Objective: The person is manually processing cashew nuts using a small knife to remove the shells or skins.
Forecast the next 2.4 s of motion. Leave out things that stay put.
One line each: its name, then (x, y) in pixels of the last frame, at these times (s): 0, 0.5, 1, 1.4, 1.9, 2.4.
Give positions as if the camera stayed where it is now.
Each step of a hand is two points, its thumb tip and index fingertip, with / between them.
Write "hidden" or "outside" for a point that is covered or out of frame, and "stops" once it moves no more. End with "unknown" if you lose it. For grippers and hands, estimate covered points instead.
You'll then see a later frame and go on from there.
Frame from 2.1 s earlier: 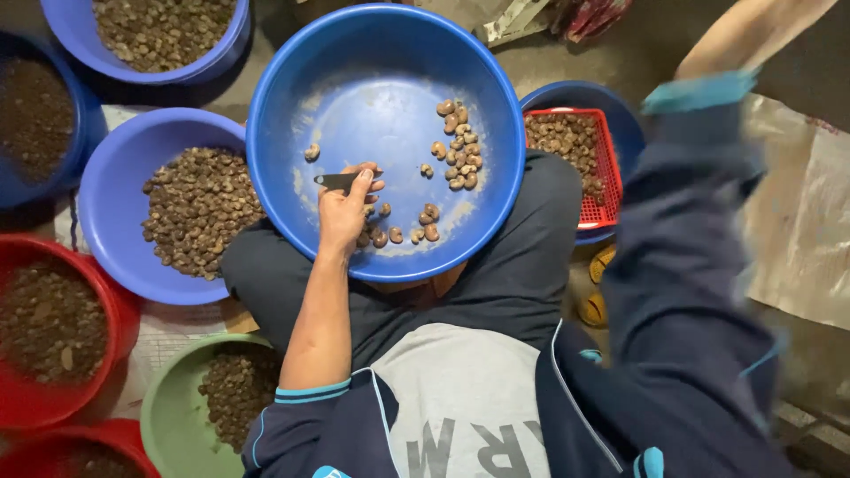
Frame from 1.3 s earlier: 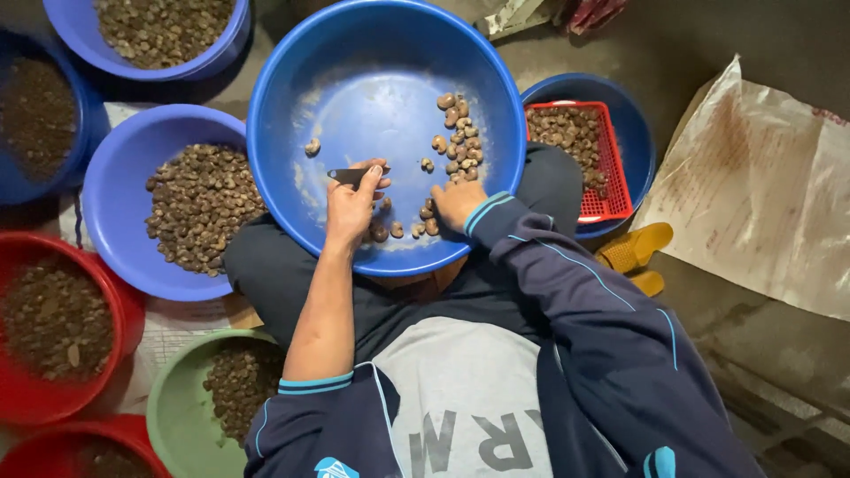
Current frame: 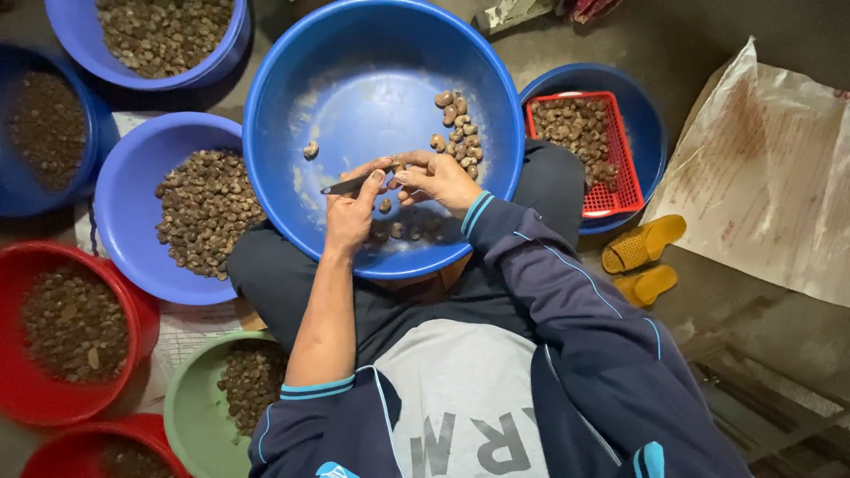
brown cashew nut: (397, 171) (400, 171) (398, 171) (398, 172) (395, 170) (430, 144)
left hand: (382, 172)/(386, 163) (383, 171)/(389, 164) (382, 172)/(388, 163) (379, 172)/(384, 164) (381, 171)/(386, 164) (364, 170)/(371, 159)
right hand: (400, 174)/(394, 159) (402, 173)/(397, 156) (402, 177)/(397, 156) (400, 180)/(396, 158) (400, 179)/(395, 157) (444, 152)/(441, 123)

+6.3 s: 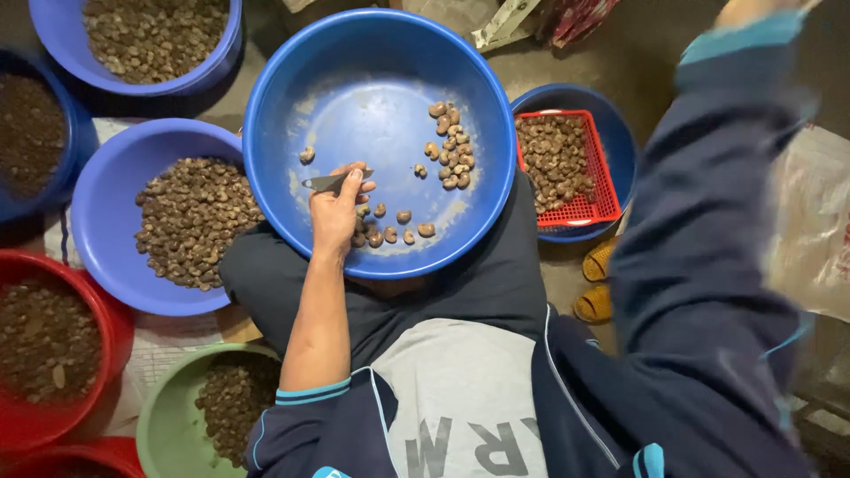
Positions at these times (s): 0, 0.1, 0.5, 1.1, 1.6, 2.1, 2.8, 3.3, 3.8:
small dark knife: (331, 182) (334, 184) (344, 184) (346, 184) (351, 189) (347, 185) (347, 183) (349, 185) (341, 181)
brown cashew nut: hidden hidden hidden (419, 176) (393, 175) (392, 171) (394, 168) (392, 175) (436, 152)
left hand: (356, 175)/(360, 168) (360, 176)/(364, 169) (367, 178)/(370, 171) (372, 176)/(375, 169) (381, 176)/(384, 167) (373, 173)/(379, 164) (376, 171)/(380, 162) (379, 172)/(382, 164) (370, 167)/(375, 160)

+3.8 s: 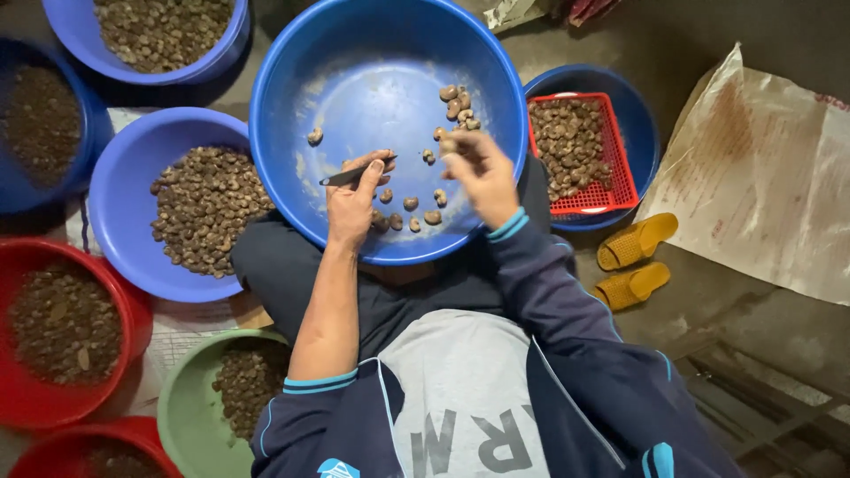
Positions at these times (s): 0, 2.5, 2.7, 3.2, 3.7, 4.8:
brown cashew nut: hidden (471, 187) (471, 187) hidden hidden (402, 163)
right hand: (449, 155)/(454, 131) outside (543, 97)/(540, 72) (458, 181)/(449, 173) (440, 195)/(442, 175) (408, 168)/(411, 150)

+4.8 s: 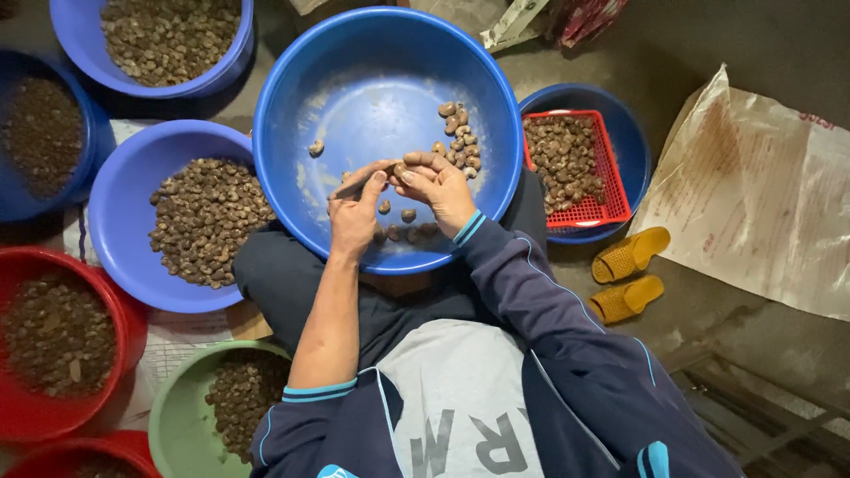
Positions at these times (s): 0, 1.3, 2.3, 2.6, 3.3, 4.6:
small dark knife: (357, 189) (357, 187) (367, 195) (360, 184) (328, 180) (342, 184)
brown cashew nut: (400, 170) (403, 173) (411, 172) (418, 161) hidden hidden
left hand: (385, 173)/(389, 164) (384, 172)/(389, 165) (403, 183)/(408, 175) (387, 170)/(391, 164) (352, 167)/(356, 155) (362, 179)/(365, 162)
right hand: (405, 175)/(408, 157) (409, 181)/(412, 167) (412, 178)/(411, 171) (418, 167)/(419, 159) (513, 140)/(514, 116) (387, 174)/(386, 165)

